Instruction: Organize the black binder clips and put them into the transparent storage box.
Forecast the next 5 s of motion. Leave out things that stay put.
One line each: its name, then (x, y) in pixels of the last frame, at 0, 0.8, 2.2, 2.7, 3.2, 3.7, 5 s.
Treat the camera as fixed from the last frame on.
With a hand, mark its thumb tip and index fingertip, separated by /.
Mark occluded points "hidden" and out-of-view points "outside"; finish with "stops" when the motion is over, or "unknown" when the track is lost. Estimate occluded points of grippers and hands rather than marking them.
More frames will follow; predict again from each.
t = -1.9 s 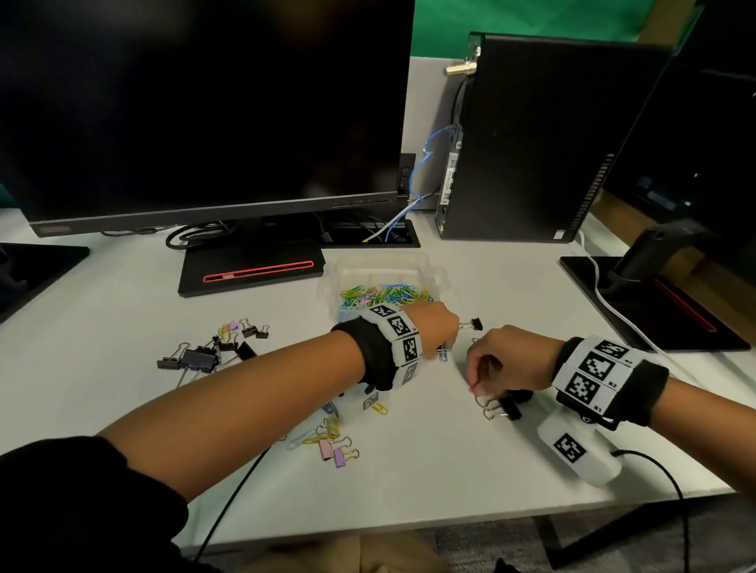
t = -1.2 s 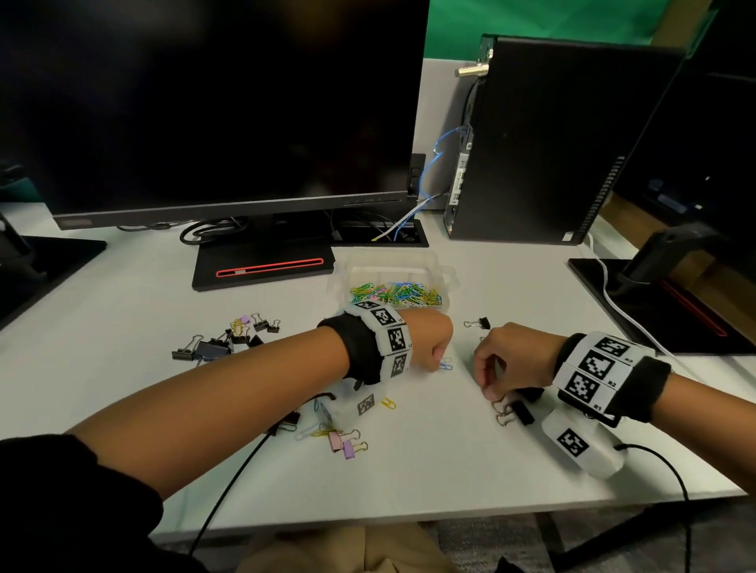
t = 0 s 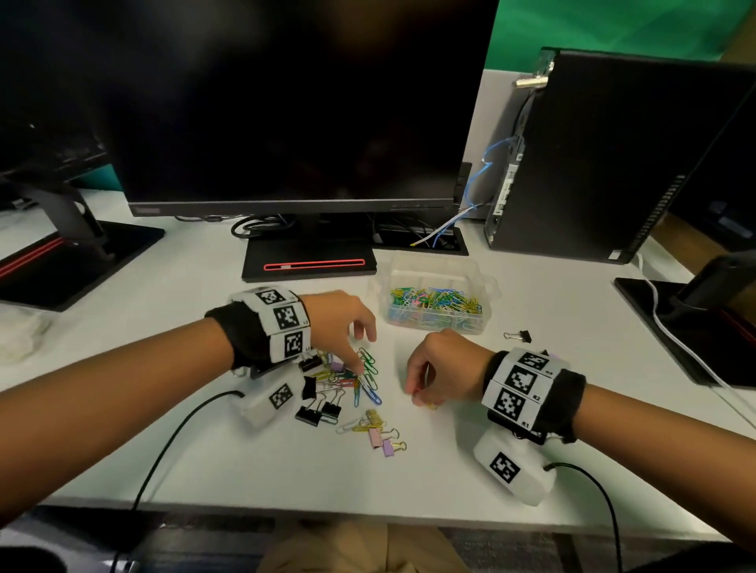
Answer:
purple binder clip: hidden hidden hidden (336, 367) (338, 363) (335, 368) (264, 356)
left hand: (366, 371)/(375, 339) (383, 371)/(384, 361) (427, 289)/(426, 285) (389, 288)/(401, 292) (339, 378)/(346, 361) (330, 379)/(339, 361) (266, 361)/(280, 356)
right hand: (416, 396)/(409, 393) (423, 404)/(416, 398) (404, 409)/(385, 404) (429, 387)/(416, 388) (438, 388)/(432, 383) (450, 289)/(444, 285) (340, 389)/(317, 354)

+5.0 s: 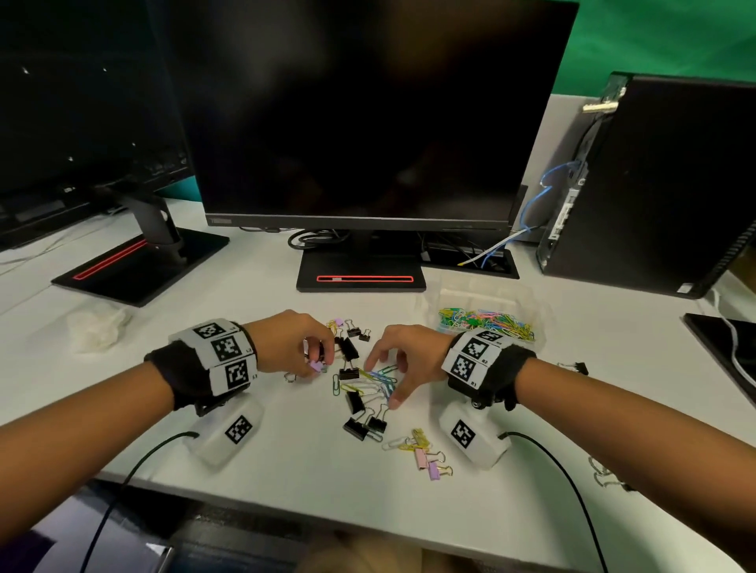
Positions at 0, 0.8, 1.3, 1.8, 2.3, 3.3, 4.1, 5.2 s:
left hand: (317, 370)/(331, 367) (369, 387)/(385, 369) (374, 374)/(381, 370) (377, 372)/(379, 370) (383, 367)/(387, 360) (474, 309)/(470, 308) (389, 440)/(391, 420) (360, 450)/(366, 439)
right hand: (387, 405)/(366, 368) (414, 394)/(407, 389) (437, 371)/(427, 369) (477, 316)/(470, 307) (438, 407)/(434, 401) (497, 336)/(494, 331) (422, 436)/(415, 429) (407, 443)/(411, 437)

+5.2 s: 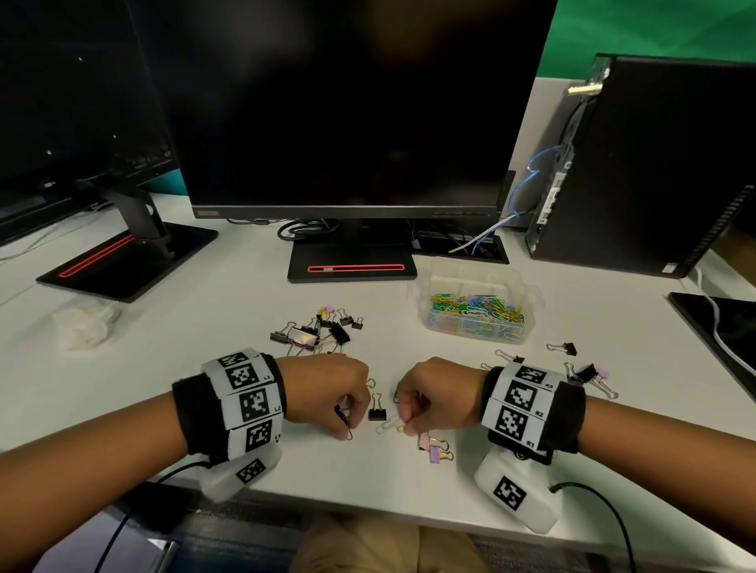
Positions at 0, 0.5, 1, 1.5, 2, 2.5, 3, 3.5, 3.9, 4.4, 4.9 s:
small black binder clip: (377, 413) (377, 413) hidden hidden hidden (388, 370) (390, 365) (401, 372) (405, 409) (414, 418) (414, 418)
blue paper clip: (405, 390) (405, 390) (405, 390) (405, 390) (421, 407) (428, 411) hidden hidden hidden hidden hidden
medium black binder clip: (343, 416) (329, 408) stops
left hand: (355, 434)/(362, 424) (381, 374)/(384, 375) (405, 416)/(402, 401) (395, 410)/(387, 409) (394, 376)/(392, 378) (387, 363)/(389, 365) (384, 362)/(389, 361) (410, 323)/(414, 318) (455, 283)/(460, 280) (419, 299)/(435, 286) (359, 377)/(371, 338)
right hand: (402, 425)/(406, 420) (414, 410)/(407, 402) (404, 379)/(398, 375) (411, 388)/(408, 382) (419, 405)/(416, 403) (428, 409)/(428, 409) (479, 303)/(483, 293) (424, 384)/(415, 362) (427, 413)/(405, 403) (563, 369)/(539, 349) (571, 427)/(540, 357)

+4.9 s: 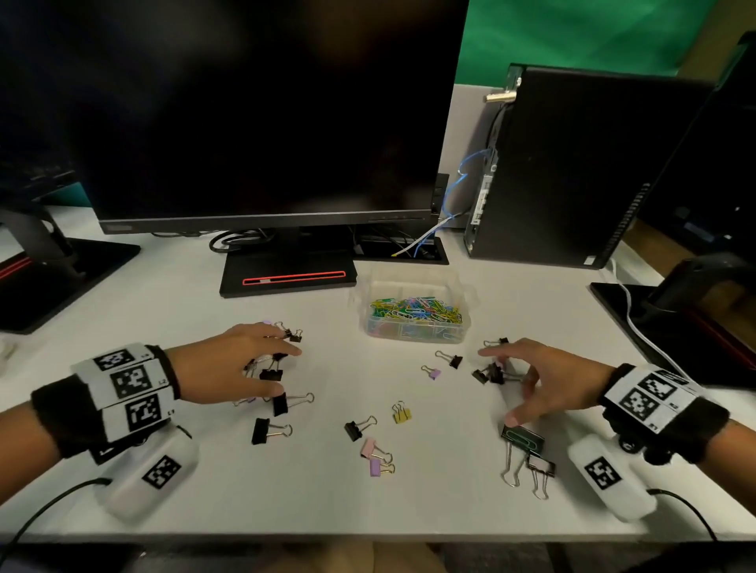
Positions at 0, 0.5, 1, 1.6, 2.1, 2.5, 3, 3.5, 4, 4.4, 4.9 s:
large black binder clip: (230, 358) (230, 358) (230, 358) (230, 358) (294, 367) (286, 375) stops
left hand: (293, 395)/(307, 351) (251, 414)/(265, 352) (265, 404)/(284, 357) (252, 377)/(279, 345) (243, 341)/(253, 317) (267, 329)/(271, 313) (249, 318)/(247, 322) (234, 354)/(243, 340) (261, 393)/(273, 375) (277, 399)/(271, 385) (285, 399)/(291, 388)
right hand: (505, 421)/(476, 355) (508, 428)/(511, 421) (451, 298)/(449, 303) (306, 369)/(289, 354) (313, 379)/(307, 350) (323, 371)/(321, 340) (309, 349)/(291, 336) (266, 411)/(266, 385) (309, 374)/(310, 372) (322, 374)/(316, 365) (318, 386)/(322, 382)

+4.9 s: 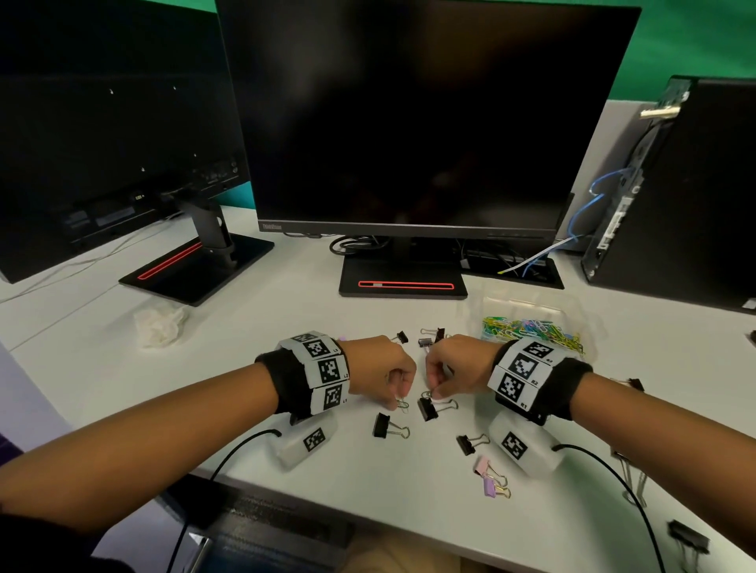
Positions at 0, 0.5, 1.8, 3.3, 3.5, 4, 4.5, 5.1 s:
small purple binder clip: hidden (342, 341) hidden (345, 318) (361, 313) (388, 307) (403, 294) hidden
left hand: (400, 399)/(405, 390) (397, 407)/(395, 404) (487, 299)/(487, 295) (353, 309)/(353, 319) (363, 306)/(373, 309) (393, 296)/(393, 306) (407, 285)/(408, 294) (376, 319)/(377, 325)
right hand: (430, 393)/(432, 390) (447, 355)/(449, 354) (555, 350)/(551, 353) (363, 337)/(369, 323) (350, 334)/(371, 317) (401, 306)/(404, 315) (428, 302)/(428, 313) (513, 306)/(509, 313)

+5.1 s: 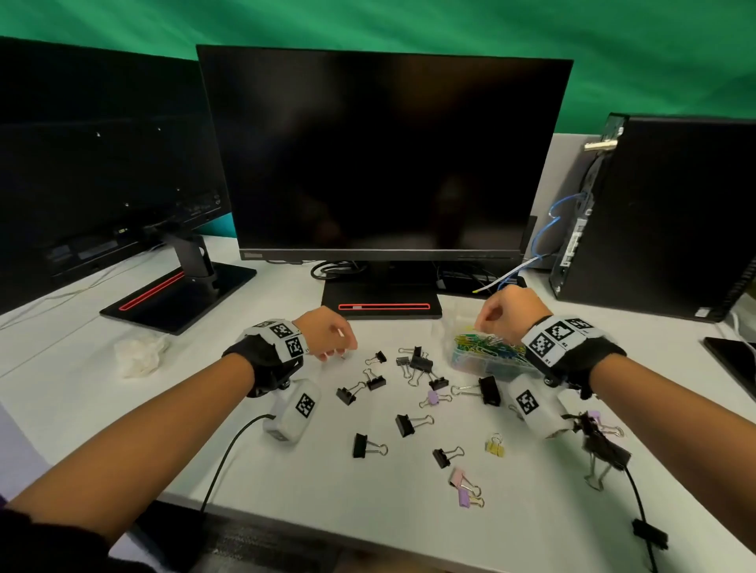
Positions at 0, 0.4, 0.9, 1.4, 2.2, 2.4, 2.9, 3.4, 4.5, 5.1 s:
large black binder clip: (489, 390) (489, 390) (489, 390) (489, 390) (501, 358) (519, 317) (513, 310) (521, 411) stops
large black binder clip: (606, 451) (606, 451) (606, 451) (606, 451) (606, 451) (606, 451) (606, 451) (606, 451) (598, 432) (612, 389)
left hand: (354, 340)/(356, 346) (364, 364)/(366, 363) (415, 401)/(427, 366) (424, 444)/(442, 417) (457, 360)/(456, 339) (448, 334)/(449, 323) (475, 327)/(474, 304) (410, 371)/(417, 346) (438, 355)/(439, 345) (395, 359)/(375, 366)
right hand: (482, 322)/(479, 329) (530, 329)/(520, 330) (553, 421)/(557, 394) (500, 418)/(483, 394) (496, 369)/(502, 360) (511, 337)/(529, 316) (508, 333)/(520, 303) (518, 427)/(521, 406) (583, 452)/(575, 422) (597, 364)/(576, 369)

